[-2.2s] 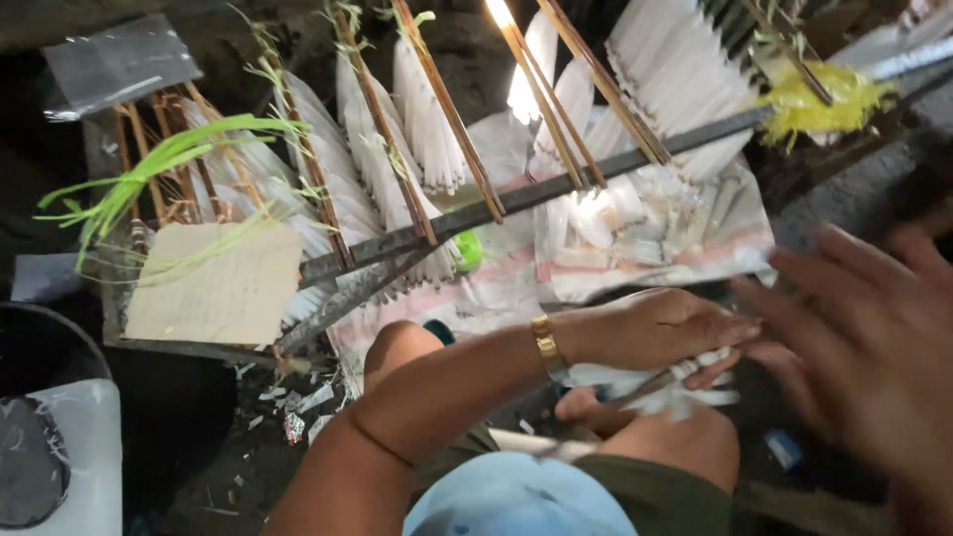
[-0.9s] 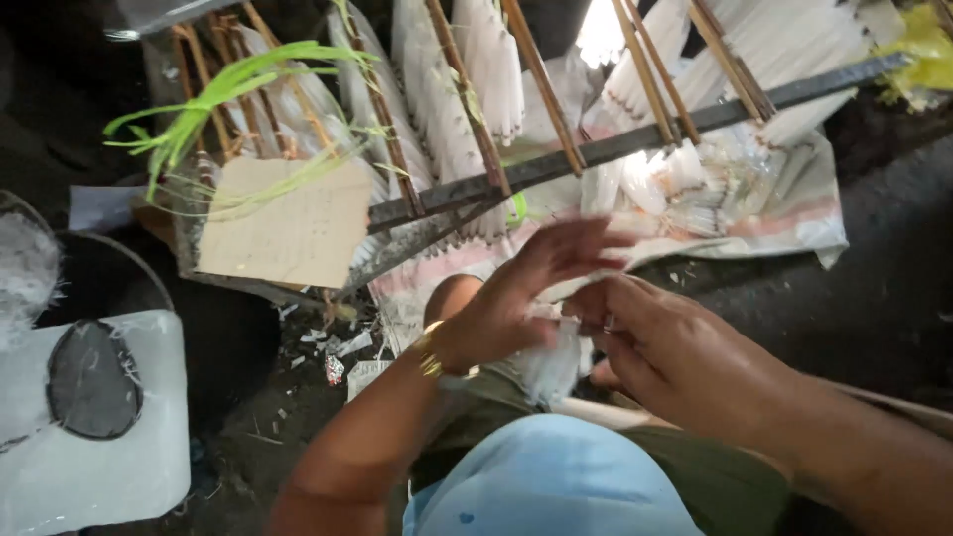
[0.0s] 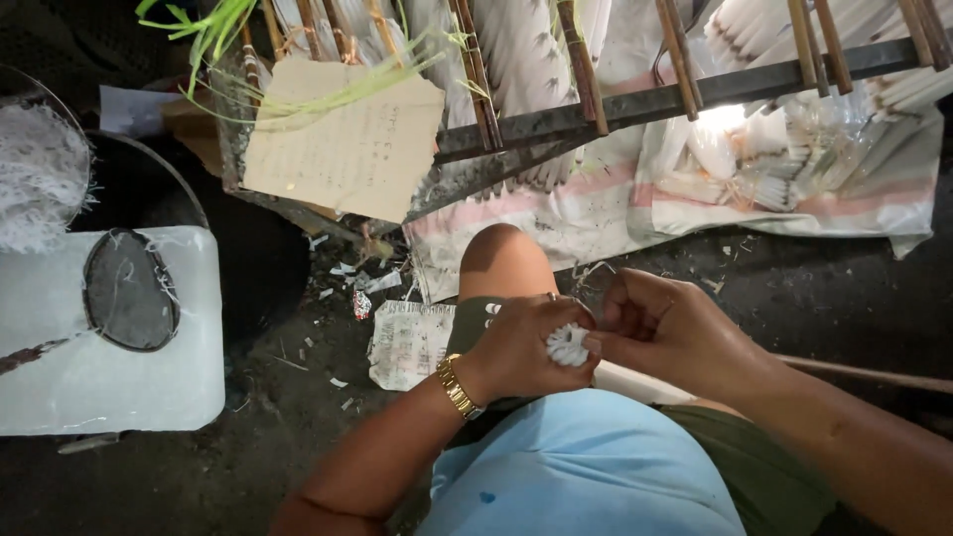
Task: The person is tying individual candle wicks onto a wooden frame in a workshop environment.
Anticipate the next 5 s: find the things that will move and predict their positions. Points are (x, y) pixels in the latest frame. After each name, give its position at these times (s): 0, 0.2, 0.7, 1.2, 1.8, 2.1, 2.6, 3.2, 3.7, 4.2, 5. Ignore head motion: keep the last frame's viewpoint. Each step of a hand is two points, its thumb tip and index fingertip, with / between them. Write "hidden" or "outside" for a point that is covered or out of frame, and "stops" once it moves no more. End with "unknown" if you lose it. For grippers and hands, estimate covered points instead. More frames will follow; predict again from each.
bundle of white candles: (567, 345) (565, 346) (547, 342) (540, 336) (548, 331) (547, 333) (536, 334) (545, 329) (551, 332) (557, 342) (556, 342)
thin brown wooden stick: (856, 372) (867, 359) outside outside (866, 57) stops
pale green tying strip: hidden hidden hidden hidden (338, 100) (338, 100) (359, 92) (565, 60) (601, 323) (593, 342) (591, 347)
left hand: (597, 360)/(592, 334) (595, 366)/(589, 335) (573, 353)/(573, 343) (565, 346)/(568, 330) (574, 345)/(570, 325) (567, 349)/(569, 321) (553, 348)/(558, 320) (563, 347)/(566, 313) (582, 344)/(580, 320) (591, 360)/(587, 332) (589, 359)/(584, 333)
right hand: (593, 345)/(608, 326) (599, 343)/(635, 337) (879, 43)/(841, 7) (884, 37)/(822, 24) (855, 51)/outside outside (447, 63)/(458, 51) (601, 62)/(578, 54) (623, 341)/(620, 311) (611, 363)/(621, 331) (610, 361)/(616, 340)

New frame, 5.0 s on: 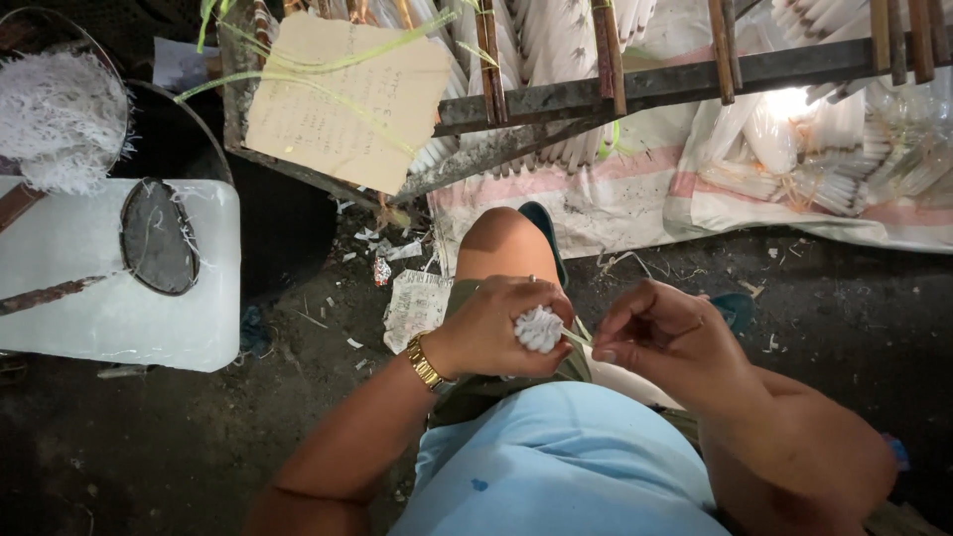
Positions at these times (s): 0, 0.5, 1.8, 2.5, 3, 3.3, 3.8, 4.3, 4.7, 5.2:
bundle of white candles: (539, 329) (547, 332) (551, 336) (556, 342) (539, 365) (525, 341) (529, 340) (535, 352) (529, 307) (545, 376)
pale green tying strip: (578, 338) (577, 343) (578, 338) (578, 332) (578, 303) (610, 269) (646, 282) (577, 277) (566, 299) (552, 326)
left hand: (572, 350)/(569, 323) (577, 359)/(575, 327) (579, 361)/(579, 330) (580, 359)/(571, 334) (568, 318)/(579, 325) (547, 274)/(565, 275) (545, 279)/(569, 275) (569, 293)/(578, 293) (558, 329)/(545, 323) (536, 348)/(555, 348)
right hand: (593, 356)/(603, 334) (576, 345)/(584, 323) (578, 340)/(586, 330) (561, 327)/(570, 331) (591, 290)/(591, 291) (743, 273)/(751, 222) (747, 233)/(749, 216) (588, 273)/(592, 268) (561, 395)/(536, 372) (568, 342)/(563, 332)

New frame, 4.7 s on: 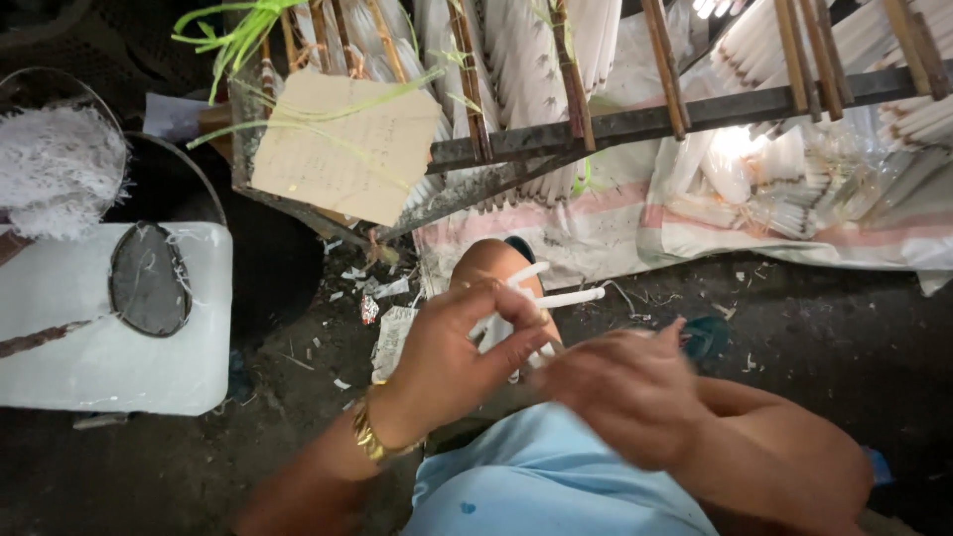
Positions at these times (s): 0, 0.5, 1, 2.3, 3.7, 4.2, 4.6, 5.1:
bundle of white candles: (524, 316) (542, 379) (533, 376) (625, 325) (641, 166) (641, 153) outside hidden
pale green tying strip: (556, 309) (545, 335) (561, 321) hidden hidden hidden hidden hidden
left hand: (551, 335)/(539, 330) (532, 352)/(550, 350) (554, 332)/(558, 319) (860, 188)/(876, 154) (716, 190)/(732, 190) (704, 49)/(723, 42) outside outside
right hand: (558, 393)/(534, 374) (560, 347)/(555, 341) (564, 323)/(559, 329) (669, 294)/(743, 207) (654, 46)/(647, 43) (682, 45)/(669, 46) (753, 5)/outside outside

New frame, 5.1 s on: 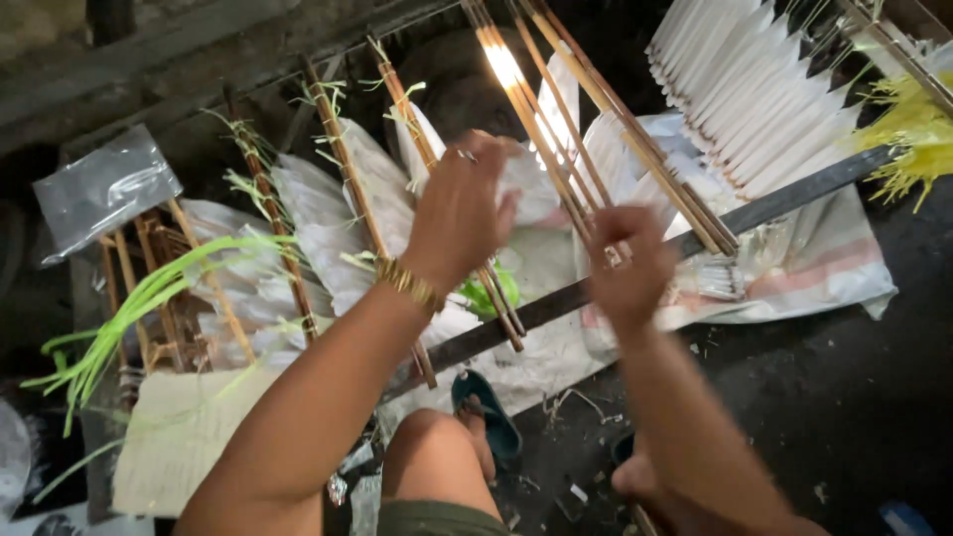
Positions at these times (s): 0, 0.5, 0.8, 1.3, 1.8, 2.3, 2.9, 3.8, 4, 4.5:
light bamboo stick: (625, 131) (601, 107) (590, 86) (582, 103) (590, 85) (750, 380) outside outside outside outside
bundle of white candles: (625, 171) (607, 170) (585, 176) (588, 179) (591, 170) (635, 362) outside outside outside outside
left hand: (513, 190)/(510, 145) (439, 399)/(451, 376) (357, 472)/(379, 449) (376, 519)/(390, 500) (425, 519)/(437, 496) outside/(660, 421) outside outside outside outside
right hand: (591, 211)/(593, 208) (688, 206)/(688, 175) (693, 164)/(709, 162) (682, 205)/(687, 176) (681, 182)/(689, 177) (657, 491)/(676, 445) outside outside outside outside

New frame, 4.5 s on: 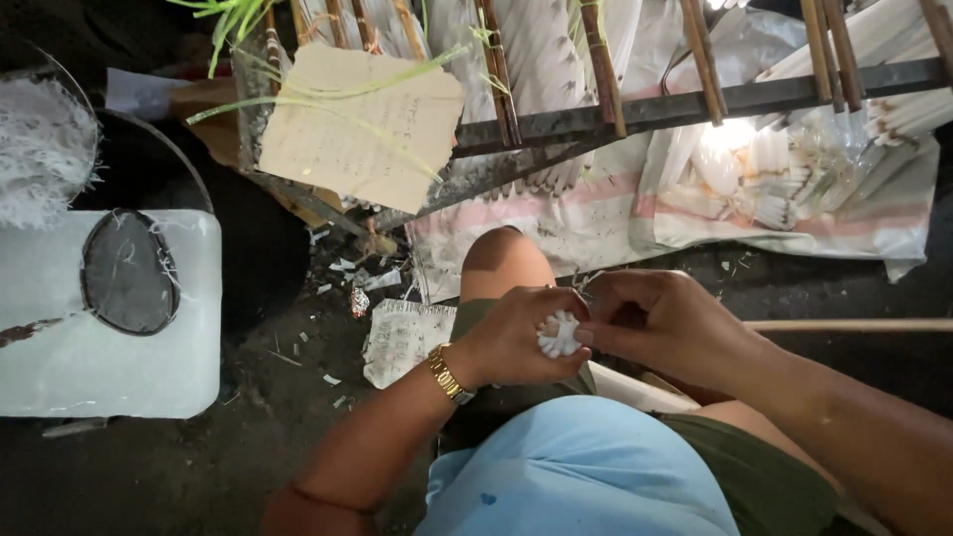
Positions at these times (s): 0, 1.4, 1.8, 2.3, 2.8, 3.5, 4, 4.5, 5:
light bamboo stick: (849, 326) outside (934, 54) stops
bundle of white candles: (558, 335) (547, 322) (548, 326) (540, 331) (537, 325) (539, 319) (549, 324) (562, 342) (563, 353)
pale green tying strip: (335, 98) (335, 98) (335, 98) (311, 98) (593, 28) (603, 311) (585, 318) (561, 329) (597, 312)
left hand: (587, 351)/(586, 321) (576, 337)/(573, 321) (574, 345)/(571, 326) (556, 352)/(562, 319) (554, 348)/(562, 311) (578, 342)/(576, 311) (582, 346)/(579, 316) (586, 362)/(575, 332) (569, 298)/(584, 313)
right hand: (589, 334)/(596, 332) (907, 70)/(864, 38) (790, 31)/outside (416, 139)/(383, 155) (559, 112)/(557, 123) (620, 312)/(624, 314) (593, 323)/(599, 323) (564, 326)/(562, 320) (608, 293)/(608, 296)

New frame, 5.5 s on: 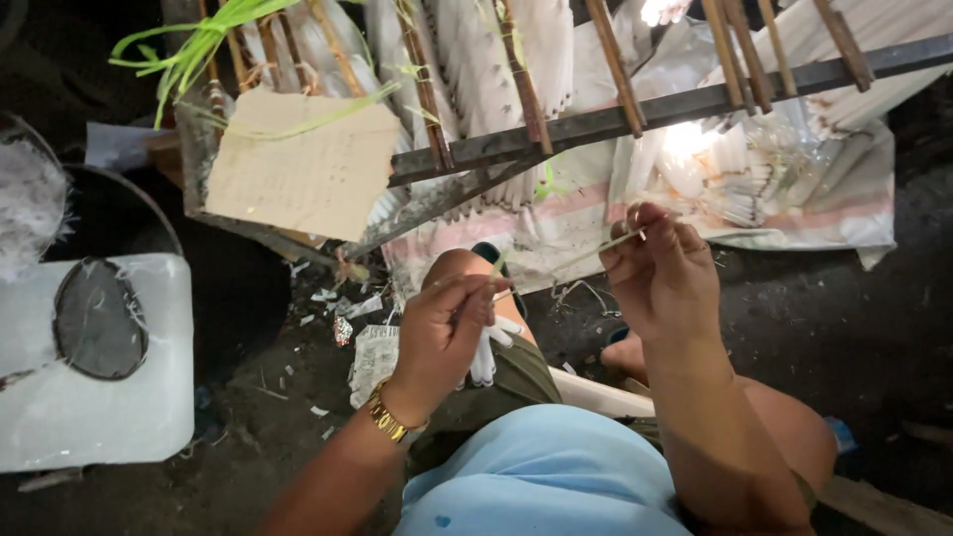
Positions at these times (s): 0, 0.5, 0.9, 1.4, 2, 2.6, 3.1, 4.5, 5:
bundle of white candles: (488, 348) (493, 358) (494, 329) (485, 388) (479, 389) (484, 364) (627, 261) (618, 146) (573, 46)
pale green tying strip: (573, 261) (521, 285) (500, 313) (503, 331) (508, 325) (485, 312) hidden hidden hidden
left hand: (489, 288)/(508, 285) (509, 292)/(522, 304) (491, 305)/(506, 327) (484, 362)/(504, 352) (499, 335)/(503, 324) (455, 290)/(465, 289) outside (647, 162)/(667, 157) (609, 49)/(626, 17)
right hand: (664, 227)/(650, 214) (515, 299)/(521, 268) (512, 350)/(492, 351) (512, 341)/(509, 347) (519, 324)/(515, 328) (490, 327)/(505, 318) (668, 228)/(692, 136) (604, 58)/(600, 41) (660, 13)/(654, 2)

